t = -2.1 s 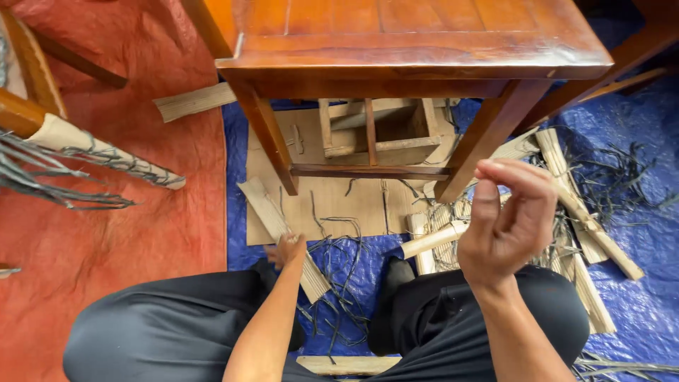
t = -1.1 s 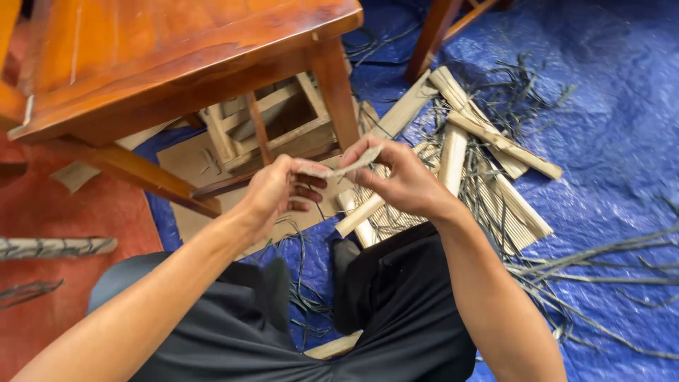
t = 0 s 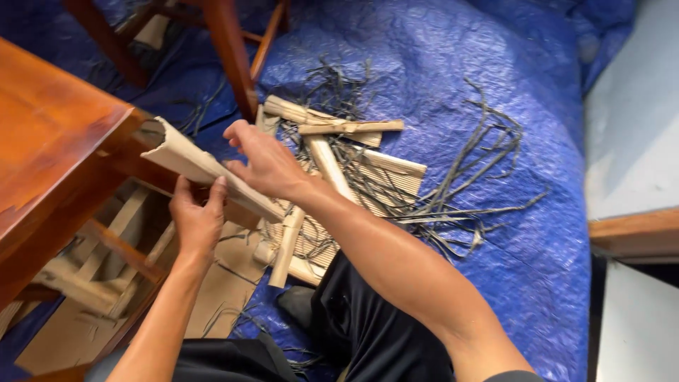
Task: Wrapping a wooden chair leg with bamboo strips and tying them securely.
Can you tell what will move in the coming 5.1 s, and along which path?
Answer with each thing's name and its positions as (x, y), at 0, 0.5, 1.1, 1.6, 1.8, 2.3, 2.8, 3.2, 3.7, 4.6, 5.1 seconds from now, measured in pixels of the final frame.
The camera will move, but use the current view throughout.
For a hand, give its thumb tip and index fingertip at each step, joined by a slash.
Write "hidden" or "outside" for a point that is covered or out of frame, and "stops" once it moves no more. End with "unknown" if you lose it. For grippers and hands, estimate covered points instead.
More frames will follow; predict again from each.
ribbed tan wrapping strip: (210, 170) (231, 157) (196, 169) (187, 177) (181, 180) (176, 173) (179, 173) (182, 165) (183, 168) (179, 170) (181, 174)
dark gray tying strip: hidden hidden hidden hidden hidden hidden hidden (311, 216) (308, 204) (208, 101) hidden
left hand: (223, 178)/(213, 172) (244, 170)/(234, 160) (205, 173)/(187, 170) (191, 175)/(179, 177) (182, 171)/(172, 178) (180, 166)/(163, 186) (176, 170)/(141, 172) (181, 166)/(152, 167) (179, 167)/(147, 165) (171, 161)/(128, 162) (172, 165)/(139, 165)
right hand: (228, 164)/(229, 138) (248, 171)/(253, 138) (236, 174)/(234, 142) (200, 179)/(197, 149) (188, 172)/(188, 147) (171, 166)/(172, 140) (171, 147)/(164, 125) (307, 216)/(311, 214) (306, 206)/(307, 205) (214, 91)/(212, 98) (146, 168)/(157, 141)

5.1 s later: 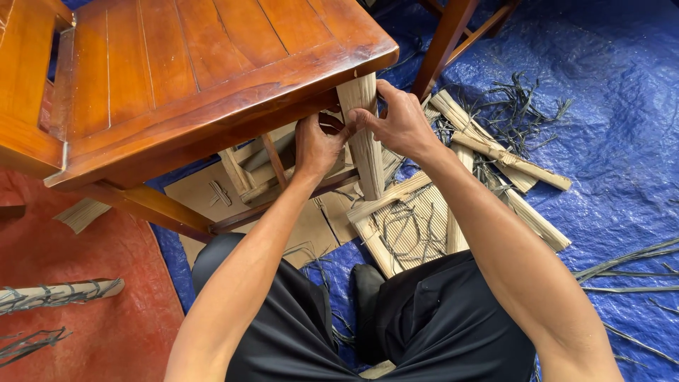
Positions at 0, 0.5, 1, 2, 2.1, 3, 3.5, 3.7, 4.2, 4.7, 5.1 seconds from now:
ribbed tan wrapping strip: (364, 134) (366, 142) (366, 137) (362, 140) (360, 139) (364, 137) (362, 134) (361, 137) (361, 137) (363, 130) (356, 94)
dark gray tying strip: hidden hidden hidden (355, 108) (356, 107) (361, 116) (358, 117) (351, 114) (355, 111) (348, 115) (341, 113)
left hand: (362, 122)/(336, 108) (334, 115)/(340, 104) (332, 115)/(329, 116) (350, 106)/(353, 127) (350, 105)/(356, 126) (351, 108)/(370, 120) (357, 101)/(374, 114) (360, 108)/(365, 121) (344, 108)/(351, 131) (365, 136)/(357, 148) (387, 135)/(375, 146)
right hand: (349, 115)/(367, 98) (351, 121)/(358, 100) (348, 119)/(375, 90) (353, 108)/(379, 110) (353, 107)/(378, 110) (371, 106)/(375, 109) (356, 140)/(358, 139) (362, 129)/(362, 124) (369, 107)/(367, 100) (364, 106)/(364, 100) (357, 129)/(348, 101)

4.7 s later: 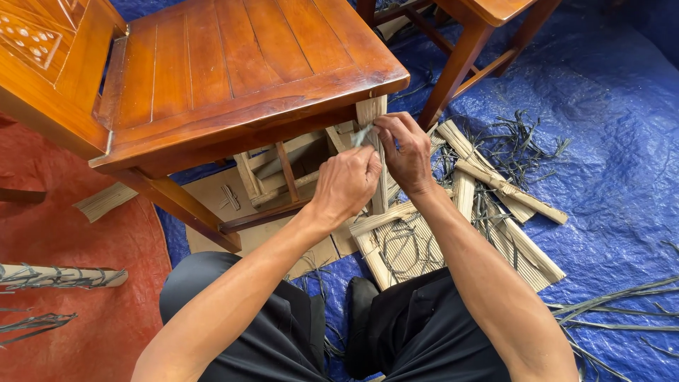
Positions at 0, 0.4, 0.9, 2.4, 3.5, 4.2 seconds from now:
ribbed tan wrapping strip: (376, 149) (372, 115) (377, 162) (373, 157) stops
dark gray tying strip: (363, 134) (356, 131) (366, 142) (371, 119) (367, 126) (365, 126)
left hand: (377, 154)/(369, 164) (398, 154)/(386, 163) (374, 140)/(370, 116) (359, 140)/(356, 134) (348, 129)/(360, 115) (358, 115)/(360, 129)
right hand: (378, 127)/(379, 121) (370, 147)/(364, 121) (377, 138)/(373, 129) (366, 120)/(364, 124) (366, 131)/(366, 129) (366, 131)/(366, 126)

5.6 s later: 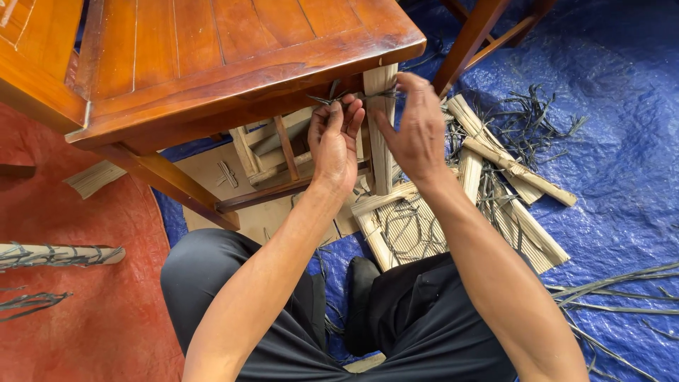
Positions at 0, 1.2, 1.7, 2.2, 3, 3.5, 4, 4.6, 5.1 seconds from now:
dark gray tying strip: (359, 97) (370, 97) (373, 98) (370, 101) (369, 101) (370, 102) stops
left hand: (336, 105)/(337, 106) (354, 105)/(350, 101) (365, 106)/(358, 108) (364, 104)/(356, 110) (362, 104)/(361, 108) (365, 104)/(367, 109) (361, 105)/(364, 111) (362, 105)/(360, 104) (364, 108)/(350, 109)
right hand: (382, 107)/(406, 73) (381, 100)/(387, 108) (388, 95)/(393, 105) (377, 110)/(382, 114) (376, 115)/(369, 126) (359, 133)/(350, 137) (371, 109)/(367, 116) stops

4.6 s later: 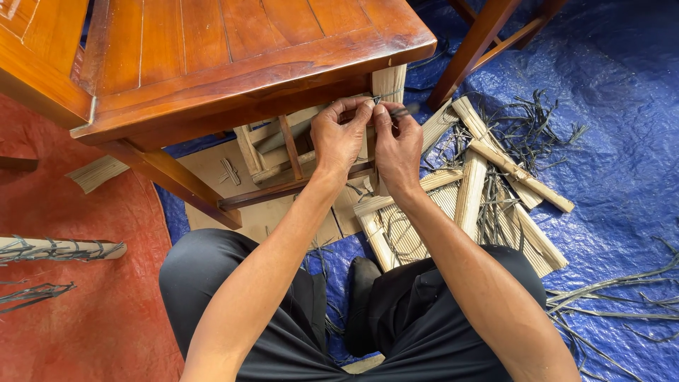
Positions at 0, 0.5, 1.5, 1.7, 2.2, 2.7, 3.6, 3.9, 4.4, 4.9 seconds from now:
left hand: (370, 104)/(368, 103) (372, 107)/(358, 107) (376, 106)/(372, 96) (372, 104)/(367, 102) (356, 98)/(353, 102) (355, 98)/(351, 98) (346, 128)/(344, 123) (345, 146)/(344, 141) (342, 146)/(342, 143) (339, 145)/(339, 142)
right hand: (378, 107)/(371, 112) (382, 104)/(375, 113) (381, 101)/(374, 109) (378, 102)/(375, 109) (395, 96)/(388, 106) (408, 119)/(410, 102) (418, 152)/(423, 136) (405, 219)/(409, 221) (387, 256)/(396, 263) (393, 217)/(396, 220)

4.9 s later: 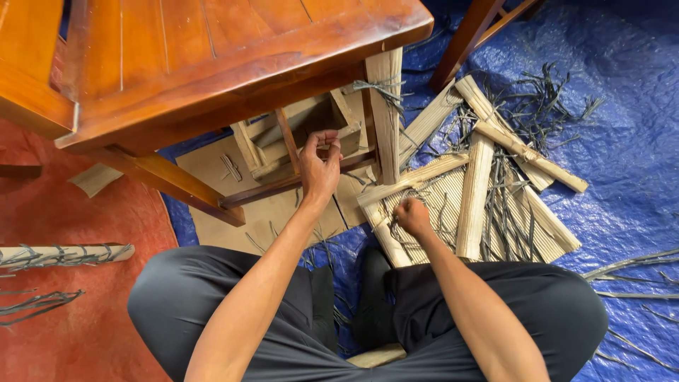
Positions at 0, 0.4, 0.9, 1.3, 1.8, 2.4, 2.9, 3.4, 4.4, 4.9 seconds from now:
dark gray tying strip: (397, 215) (409, 117) (406, 94) (409, 112) (379, 120) (369, 128) (370, 118) (371, 115) (378, 102) (382, 104)
left hand: (337, 138)/(336, 134) (348, 103)/(342, 91) (364, 90)/(360, 85) (351, 99)/(346, 104) (355, 122)/(350, 127) (375, 146)/(371, 143) (362, 115)/(364, 114) (369, 100)/(368, 114) (346, 103)/(347, 108) (342, 98)/(341, 102)
right hand: (396, 207)/(400, 210) (412, 107)/(409, 112) (405, 87)/(398, 76) (412, 104)/(418, 108) (385, 130)/(390, 127) (377, 117)/(375, 107) (379, 122)/(374, 113) (374, 129)/(371, 121) (396, 105)/(401, 110) (416, 109)/(424, 99)

